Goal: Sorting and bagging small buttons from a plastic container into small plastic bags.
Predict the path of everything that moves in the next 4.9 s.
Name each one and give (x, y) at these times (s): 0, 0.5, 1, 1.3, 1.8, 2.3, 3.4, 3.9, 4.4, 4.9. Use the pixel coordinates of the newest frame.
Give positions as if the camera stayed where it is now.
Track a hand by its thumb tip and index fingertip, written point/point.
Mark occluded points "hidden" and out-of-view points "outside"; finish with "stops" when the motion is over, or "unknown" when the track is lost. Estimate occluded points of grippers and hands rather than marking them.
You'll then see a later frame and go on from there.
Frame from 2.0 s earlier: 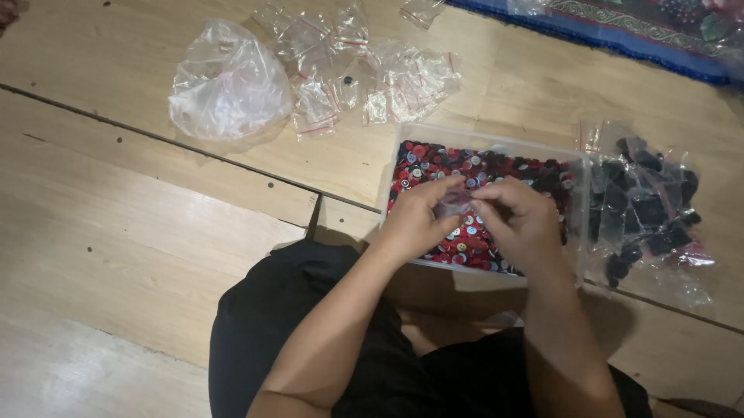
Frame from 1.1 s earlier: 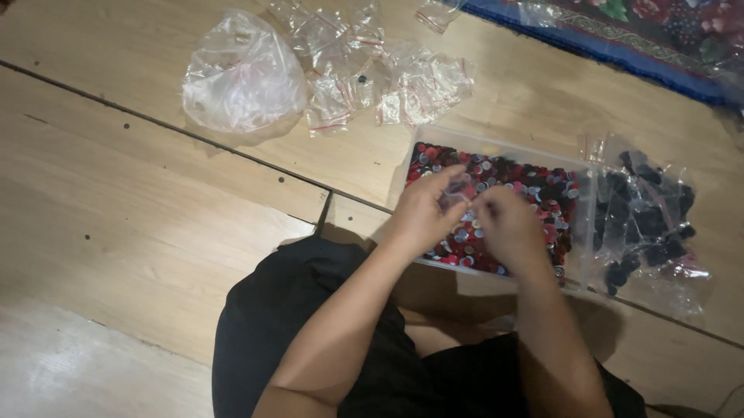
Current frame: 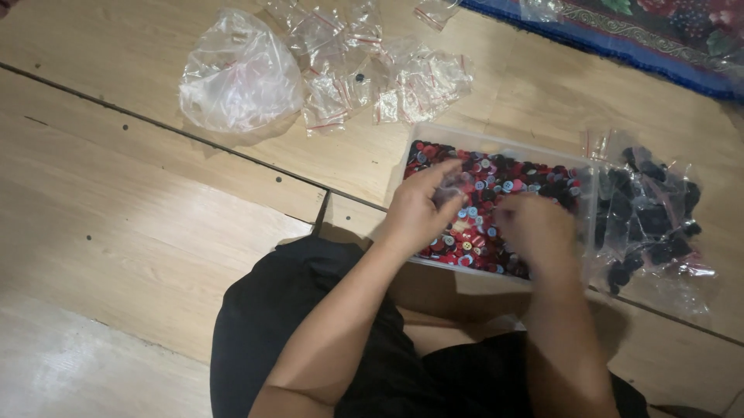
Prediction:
small clear zip bag: (450, 192) (467, 210) (468, 212) (459, 199) (457, 198) (459, 186) (465, 199) (473, 197) (475, 191) (476, 199)
left hand: (462, 200)/(461, 163) (470, 225)/(477, 186) (470, 226)/(478, 187) (465, 213)/(466, 174) (466, 209)/(467, 173) (464, 200)/(462, 163) (469, 219)/(474, 180) (469, 201)/(468, 185) (468, 201)/(467, 183) (466, 200)/(469, 196)
right hand: (503, 221)/(500, 217) (544, 198)/(532, 195) (525, 192)/(515, 195) (489, 204)/(479, 196) (500, 206)/(493, 201) (490, 200)/(485, 189) (491, 189)/(483, 186) (476, 204)/(481, 190) (488, 196)/(489, 191) (482, 206)/(485, 195)

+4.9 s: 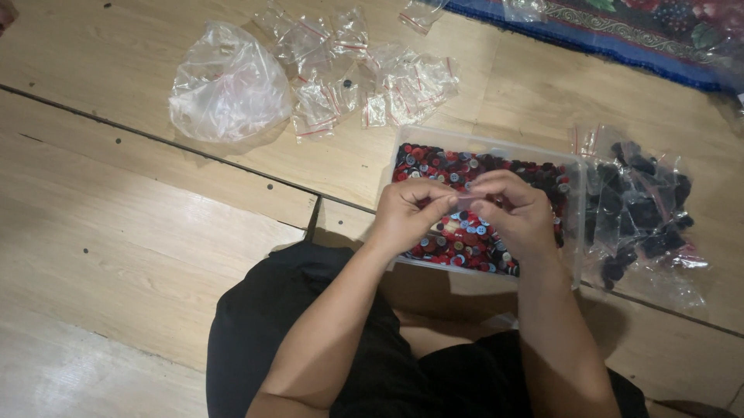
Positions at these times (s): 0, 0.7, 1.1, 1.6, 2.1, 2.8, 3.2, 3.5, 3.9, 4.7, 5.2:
small clear zip bag: (464, 201) (461, 211) (636, 163) hidden hidden hidden hidden hidden hidden hidden hidden
small clear zip bag: (373, 111) (373, 111) (373, 111) (374, 125) (372, 126) (473, 182) (475, 204) (464, 206) (454, 207) (453, 200) (459, 217)
left hand: (453, 202)/(456, 198) (456, 214)/(457, 217) (380, 162)/(372, 126) (381, 147)/(379, 141) (375, 143)/(370, 142) (446, 179)/(452, 170) (468, 200)/(476, 199) (460, 214)/(460, 204) (464, 228)/(473, 192) (457, 216)/(461, 181) (466, 225)/(469, 195)
right hand: (470, 207)/(472, 196) (464, 213)/(464, 215) (649, 189)/(678, 170) (506, 219)/(509, 192) (490, 215)/(487, 180) (461, 205)/(468, 199) (495, 195)/(489, 188) (469, 212)/(470, 207) (468, 222)/(459, 221) (492, 218)/(490, 212) (482, 201)/(480, 194)

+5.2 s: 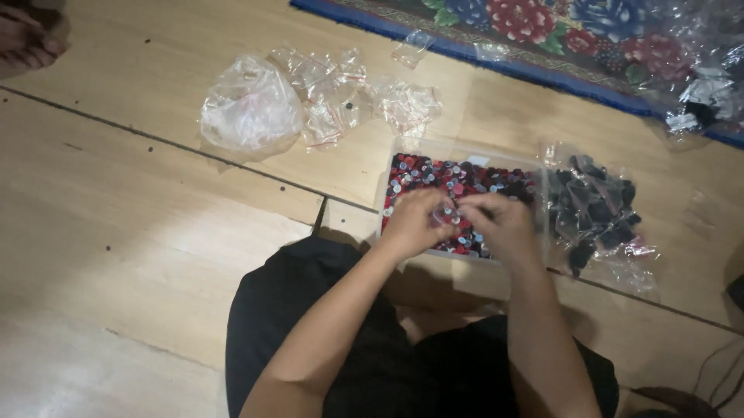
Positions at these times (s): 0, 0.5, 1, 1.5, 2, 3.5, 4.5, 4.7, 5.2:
small clear zip bag: (444, 215) (430, 217) (434, 218) (441, 229) (441, 233) (444, 220) (415, 195) stops
left hand: (451, 233)/(452, 207) (436, 232)/(435, 205) (435, 235)/(436, 207) (442, 247)/(446, 219) (441, 248)/(444, 221) (452, 237)/(452, 212) (427, 201)/(421, 184) (428, 204)/(425, 187) (426, 206)/(421, 193)
right hand: (463, 211)/(462, 205) (461, 230)/(454, 227) (460, 238)/(457, 232) (454, 229)/(456, 224) (479, 254)/(476, 247) (487, 222)/(490, 221) (441, 213)/(438, 209) (451, 213)/(445, 207) (445, 202)/(443, 198)

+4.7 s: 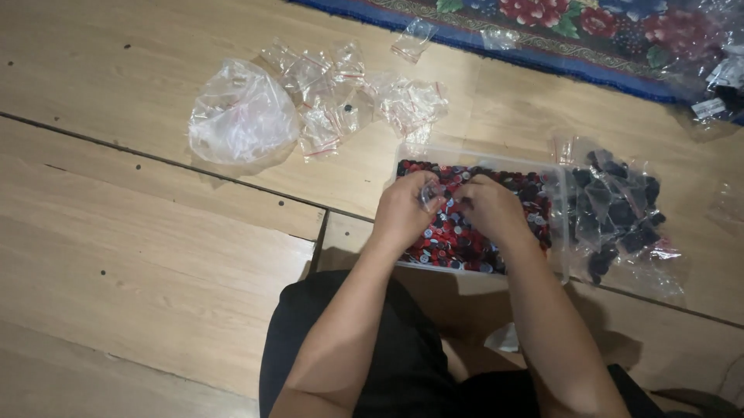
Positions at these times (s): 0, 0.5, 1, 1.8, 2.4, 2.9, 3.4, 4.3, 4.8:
small clear zip bag: (430, 194) (429, 198) (418, 192) (436, 203) (458, 223) (459, 229) (459, 228) (454, 222) (455, 223)
left hand: (441, 203)/(437, 185) (439, 205)/(433, 192) (432, 202)/(425, 188) (443, 212)/(439, 194) (468, 236)/(462, 217) (464, 242)/(463, 220) (462, 244)/(464, 221) (462, 234)/(460, 219) (463, 237)/(460, 221)
right hand: (465, 208)/(458, 203) (459, 200)/(457, 196) (445, 217)/(441, 213) (476, 198)/(468, 189) (508, 224)/(504, 218) (503, 240)/(501, 230) (496, 232)/(496, 228) (508, 233)/(500, 225) (510, 227)/(502, 225)

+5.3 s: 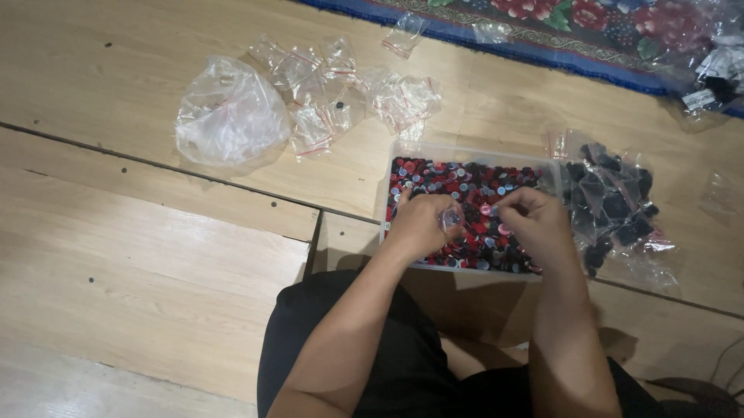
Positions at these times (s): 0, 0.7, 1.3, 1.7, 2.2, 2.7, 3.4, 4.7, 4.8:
small clear zip bag: (451, 217) (454, 223) (456, 223) (467, 243) (441, 211) (447, 217) (428, 197) (439, 206) (443, 207)
light blue button: (495, 210) (456, 221) hidden hidden hidden hidden hidden hidden hidden
left hand: (462, 233)/(459, 216) (461, 240)/(465, 213) (472, 241)/(464, 218) (475, 263)/(476, 236) (456, 220)/(449, 207) (459, 230)/(454, 215) (448, 202)/(437, 195) (452, 216)/(447, 203) (456, 221)/(451, 204)
right hand: (504, 214)/(496, 210) (477, 227)/(466, 216) (503, 231)/(500, 227) (486, 244)/(481, 239) (509, 196)/(502, 189) (490, 218)/(483, 211) (482, 202)/(479, 201) (488, 198)/(485, 194) (491, 196)/(489, 192)

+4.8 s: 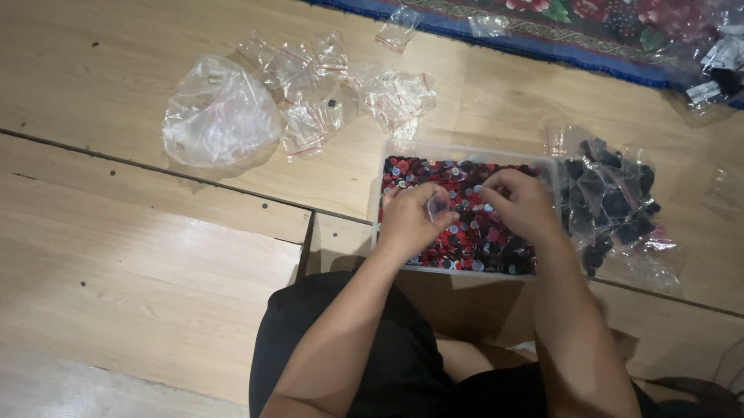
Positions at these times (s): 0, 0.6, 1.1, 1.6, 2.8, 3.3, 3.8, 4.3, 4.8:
small clear zip bag: (437, 207) (442, 212) (438, 210) (437, 212) (445, 216) (446, 217) (444, 218) (455, 231) (454, 232)
left hand: (451, 220)/(446, 203) (458, 229)/(452, 204) (453, 222)/(450, 208) (454, 222)/(449, 208) (460, 232)/(455, 209) (461, 233)/(457, 209) (458, 232)/(454, 213) (463, 247)/(463, 225) (462, 248)/(463, 225)
right hand: (486, 195)/(484, 191) (499, 203)/(494, 197) (508, 202)/(502, 195) (487, 212)/(482, 207) (491, 212)/(484, 201) (480, 211)/(463, 204) (490, 234)/(487, 231) (485, 237)/(485, 233) (494, 229)/(490, 225)

